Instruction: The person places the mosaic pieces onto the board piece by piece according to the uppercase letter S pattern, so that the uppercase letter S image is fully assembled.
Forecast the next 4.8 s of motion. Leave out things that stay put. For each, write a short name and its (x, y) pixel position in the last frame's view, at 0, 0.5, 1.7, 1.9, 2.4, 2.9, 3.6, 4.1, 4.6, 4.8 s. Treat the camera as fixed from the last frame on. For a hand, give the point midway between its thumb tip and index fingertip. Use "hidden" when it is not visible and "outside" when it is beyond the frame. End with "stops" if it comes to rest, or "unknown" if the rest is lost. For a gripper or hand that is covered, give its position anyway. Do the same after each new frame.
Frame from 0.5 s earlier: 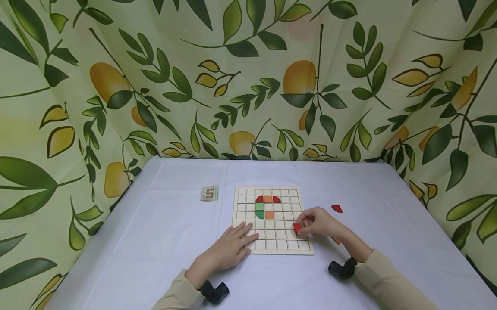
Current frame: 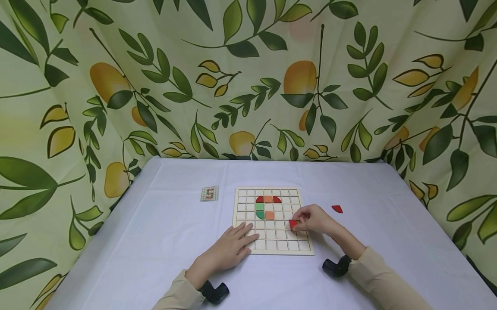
red quarter-circle mosaic piece: (293, 224) (286, 220) (278, 215) stops
right hand: (296, 228) (289, 224) (281, 218) (281, 218) (280, 218) (282, 217) (284, 218) (287, 218) (303, 222) (309, 223)

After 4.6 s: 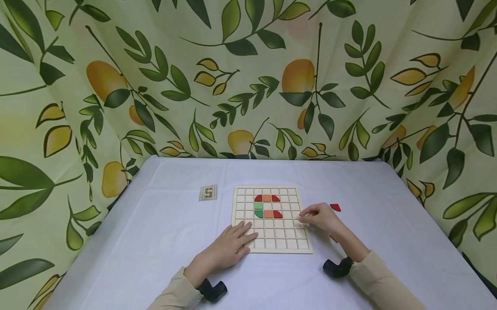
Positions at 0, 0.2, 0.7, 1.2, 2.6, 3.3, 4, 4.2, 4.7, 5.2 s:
light green square mosaic piece: (324, 218) (324, 218) (324, 218) (324, 218) (323, 219) (321, 217) (313, 217) (308, 218) (302, 220) (296, 221)
right hand: (302, 221) (308, 221) (317, 221) (324, 222) (331, 223) (329, 222) (320, 221) (316, 223) (308, 224) (300, 224)

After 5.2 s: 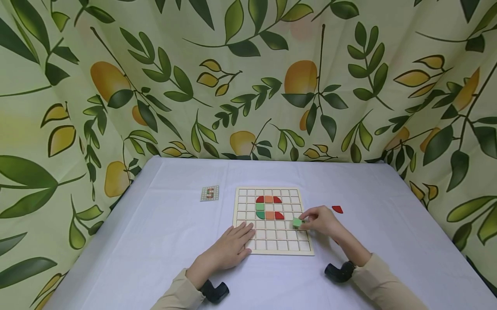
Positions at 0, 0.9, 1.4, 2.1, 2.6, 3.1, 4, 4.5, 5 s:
light green square mosaic piece: (297, 222) (287, 224) (284, 225) (281, 224) stops
right hand: (302, 226) (293, 227) (289, 228) (286, 227) (286, 227) (285, 226) (298, 229) (309, 230) (318, 230)

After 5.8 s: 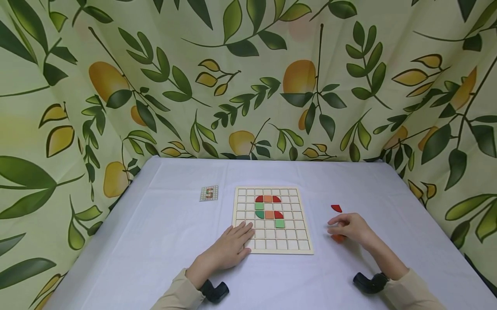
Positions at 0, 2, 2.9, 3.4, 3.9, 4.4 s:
red quarter-circle mosaic piece: hidden (340, 224) (337, 223) (336, 222) (330, 221) (318, 220)
right hand: (332, 231) (351, 228) (343, 228) (342, 228) (335, 226) (323, 225)

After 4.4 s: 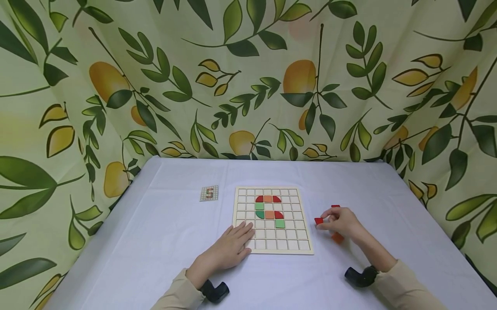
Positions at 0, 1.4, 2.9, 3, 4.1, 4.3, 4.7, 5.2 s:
red quarter-circle mosaic piece: (318, 220) (291, 228) (281, 232) stops
right hand: (323, 225) (294, 233) (284, 238) (284, 238) (284, 236) (285, 236) (286, 235) (295, 236)

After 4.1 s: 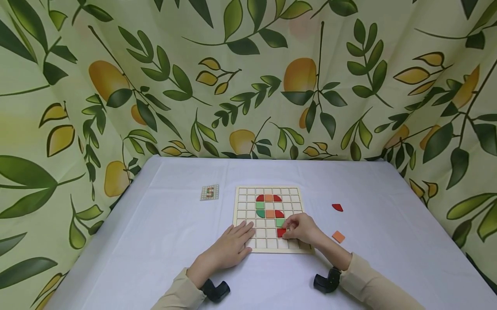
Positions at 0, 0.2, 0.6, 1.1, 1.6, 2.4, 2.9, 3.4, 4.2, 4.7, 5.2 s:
orange square mosaic piece: (338, 236) (338, 236) (338, 236) (338, 236) (338, 236) (338, 236) (338, 236) (338, 236) (337, 233) (335, 231) (327, 229)
right hand: (285, 235) (286, 235) (287, 234) (296, 235) (310, 231) (330, 233) (340, 238) (345, 242) (346, 239) (343, 236) (334, 234)

